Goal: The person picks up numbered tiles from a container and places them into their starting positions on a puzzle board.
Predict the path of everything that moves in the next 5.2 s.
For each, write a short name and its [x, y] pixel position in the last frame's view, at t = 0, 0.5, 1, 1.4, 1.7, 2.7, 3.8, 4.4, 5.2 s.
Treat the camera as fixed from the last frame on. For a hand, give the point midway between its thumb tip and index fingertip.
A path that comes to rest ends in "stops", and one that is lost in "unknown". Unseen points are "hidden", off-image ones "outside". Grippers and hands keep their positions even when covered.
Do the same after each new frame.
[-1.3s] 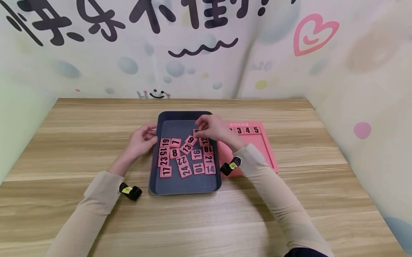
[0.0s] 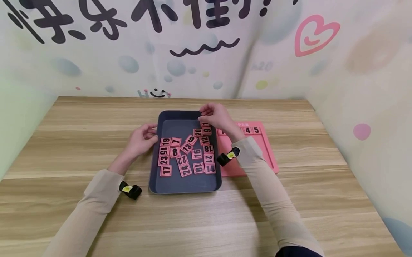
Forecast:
pink number 6 tile: [207, 131] [206, 132] [199, 131] [194, 130] [194, 131] [193, 130] [201, 125] [223, 137] [227, 146]
pink number 20 tile: [198, 132] [198, 132] [193, 131] [184, 131] stops
right hand: [199, 116] [200, 123] [196, 126] [190, 124] [192, 122] [191, 131] [198, 126] [222, 138] [227, 147]

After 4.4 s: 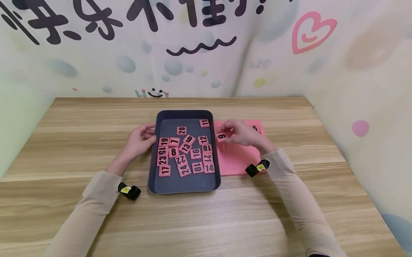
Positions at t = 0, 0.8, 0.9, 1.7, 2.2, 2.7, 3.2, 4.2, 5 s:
pink number 6 tile: [221, 136] [226, 146] [225, 146] [222, 139] stops
right hand: [220, 137] [225, 147] [224, 146] [225, 140] [224, 139] [219, 129] [188, 125] [172, 139] [174, 141]

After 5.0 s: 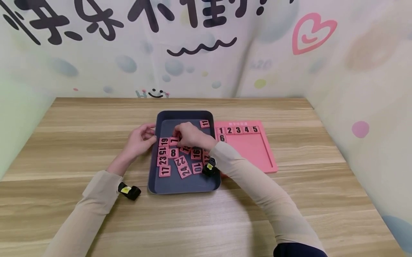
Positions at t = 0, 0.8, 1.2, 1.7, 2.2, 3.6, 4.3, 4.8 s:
pink number 7 tile: [174, 141] [193, 132] [222, 135] [237, 142] [232, 138] stops
right hand: [174, 141] [194, 132] [223, 135] [238, 143] [233, 144] [178, 136] [172, 149] [173, 154]

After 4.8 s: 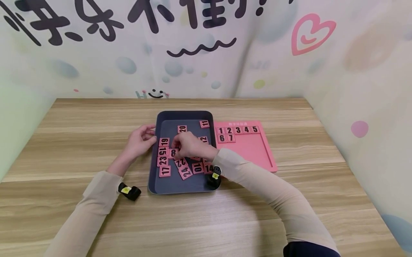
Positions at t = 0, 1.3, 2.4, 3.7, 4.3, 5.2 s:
pink number 8 tile: [173, 153] [224, 134] [240, 137] stops
right hand: [173, 154] [223, 137] [243, 138] [191, 130] [186, 140] [189, 141]

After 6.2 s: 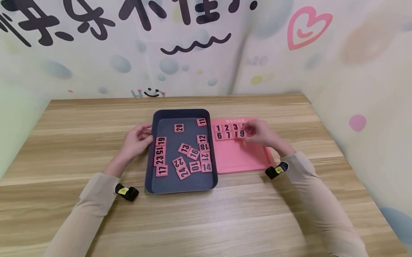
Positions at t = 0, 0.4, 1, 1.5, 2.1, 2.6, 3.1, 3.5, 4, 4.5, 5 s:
pink number 10 tile: [194, 166] [194, 166] [194, 166] [194, 166] [194, 166] [195, 166] [195, 168] [205, 154] [236, 146] [246, 149] [247, 149]
right hand: [243, 135] [248, 138] [248, 135] [231, 127] [197, 149] [191, 166] [193, 167] [205, 154] [235, 147] [247, 150] [246, 149]

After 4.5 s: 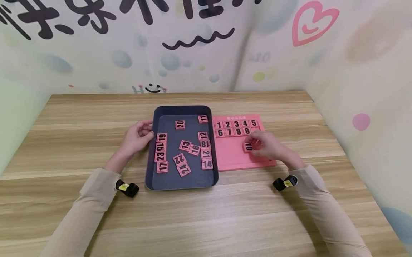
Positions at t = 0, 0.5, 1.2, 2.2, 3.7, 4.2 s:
pink number 10 tile: [248, 147] [249, 147] [251, 145] [258, 142] [256, 130] [257, 130]
right hand: [248, 148] [248, 148] [251, 147] [257, 143] [253, 131] [208, 118]

